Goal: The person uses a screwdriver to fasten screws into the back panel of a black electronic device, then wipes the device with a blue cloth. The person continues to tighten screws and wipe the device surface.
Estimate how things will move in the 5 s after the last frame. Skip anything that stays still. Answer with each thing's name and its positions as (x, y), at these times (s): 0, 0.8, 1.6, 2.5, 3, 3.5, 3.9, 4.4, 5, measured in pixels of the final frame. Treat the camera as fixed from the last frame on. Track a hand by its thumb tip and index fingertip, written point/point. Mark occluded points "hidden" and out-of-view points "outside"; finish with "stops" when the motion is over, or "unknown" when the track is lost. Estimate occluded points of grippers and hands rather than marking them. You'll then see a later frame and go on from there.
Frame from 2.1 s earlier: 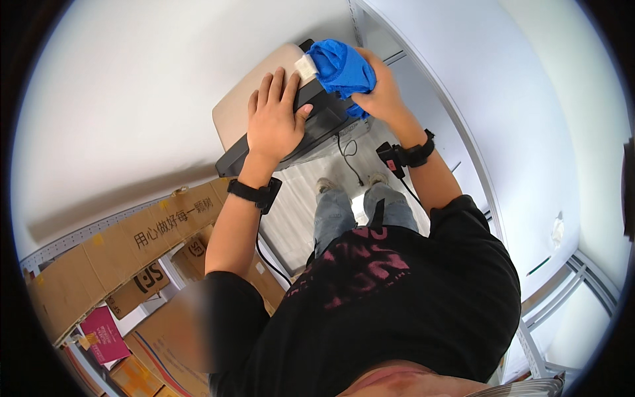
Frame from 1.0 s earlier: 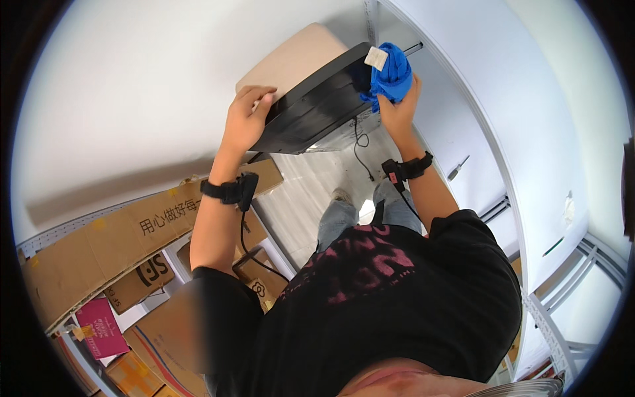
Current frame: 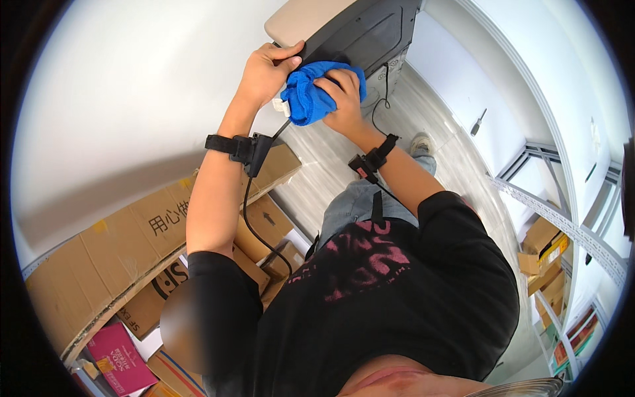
blue cloth: (316, 89) (347, 105) (415, 34) (359, 64) (382, 21) (343, 91) (407, 50) (407, 14) (377, 70)
left hand: (300, 58)/(304, 42) (295, 65)/(299, 47) (294, 80)/(296, 51) (296, 77)/(298, 48) (298, 76)/(299, 48) (292, 77)/(293, 49) (298, 78)/(298, 50) (300, 79)/(300, 52) (302, 81)/(303, 53)
right hand: (315, 99)/(315, 83) (351, 113)/(348, 97) (409, 36)/(423, 29) (359, 70)/(374, 56) (376, 33)/(395, 17) (338, 95)/(355, 80) (400, 48)/(415, 40) (403, 11)/outside (368, 77)/(385, 63)

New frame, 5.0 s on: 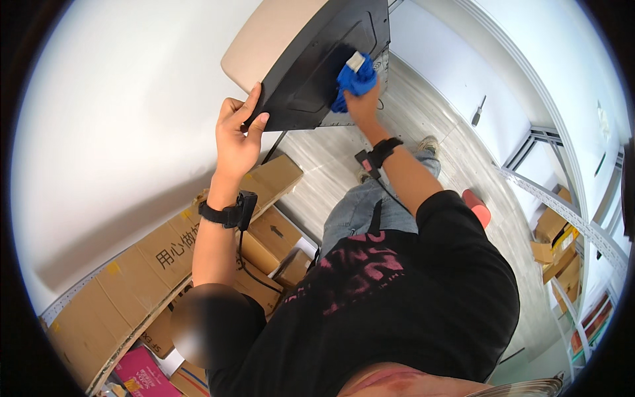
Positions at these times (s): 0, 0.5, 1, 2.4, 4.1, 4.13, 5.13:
blue cloth: (356, 77) (317, 105) (275, 76) (553, 39) hidden hidden (545, 47)
gray-handled screwdriver: (478, 112) (478, 112) (478, 112) (478, 112) (479, 113) (479, 113) (458, 75)
left hand: (266, 115)/(261, 86) (270, 113)/(264, 85) (269, 102)/(259, 83) (544, 217)/(576, 178) (439, 116)/(439, 114) (438, 116)/(439, 114) (413, 88)/(416, 84)
right hand: (347, 87)/(364, 69) (301, 115)/(322, 88) (291, 88)/(250, 67) (567, 54)/(563, 32) (477, 115)/(484, 120) (476, 115)/(484, 120) (456, 82)/(457, 82)

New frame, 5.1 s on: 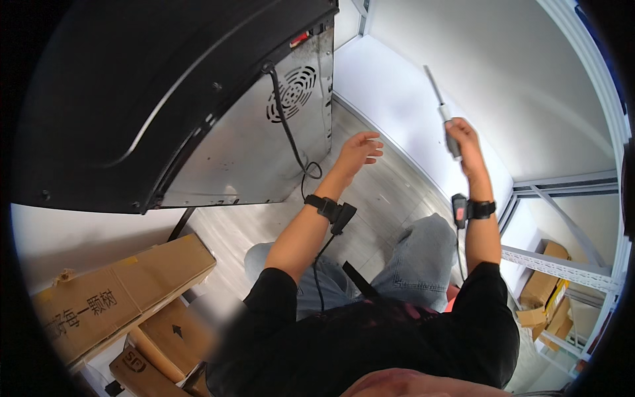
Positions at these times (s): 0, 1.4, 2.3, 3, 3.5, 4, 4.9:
gray-handled screwdriver: (446, 117) (381, 118) (386, 111) (387, 106) (376, 109) (380, 103) (378, 101)
left hand: (374, 140)/(377, 134) (331, 74)/(336, 68) (335, 63)/(337, 56) (334, 63)/(339, 55) (333, 62)/(344, 66) (336, 61)/(348, 68) (342, 61)/(350, 75)
right hand: (447, 125)/(447, 128) (401, 152)/(401, 130) (402, 136)/(402, 120) (411, 133)/(409, 119) (390, 144)/(401, 121) (396, 139)/(411, 114) (401, 136)/(416, 120)

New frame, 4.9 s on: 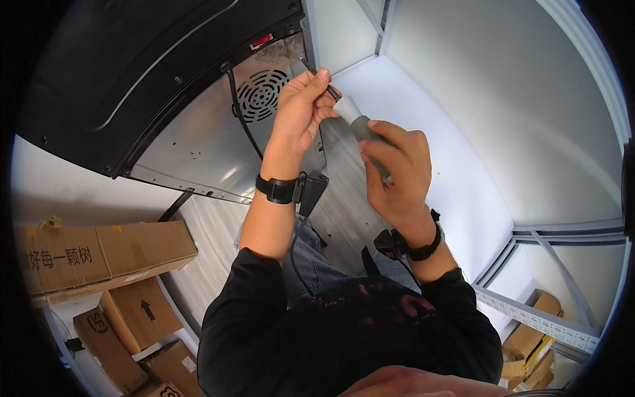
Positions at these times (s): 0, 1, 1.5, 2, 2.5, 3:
left hand: (319, 69)/(327, 84) (323, 79)/(334, 96) (331, 83)/(334, 97) (337, 85)/(342, 94) (336, 80)/(342, 93) (333, 86)/(341, 86)
right hand: (365, 150)/(377, 132) (363, 156)/(382, 132) (369, 154)/(389, 135) (367, 158)/(389, 131) (371, 157)/(394, 128) (370, 149)/(384, 127)

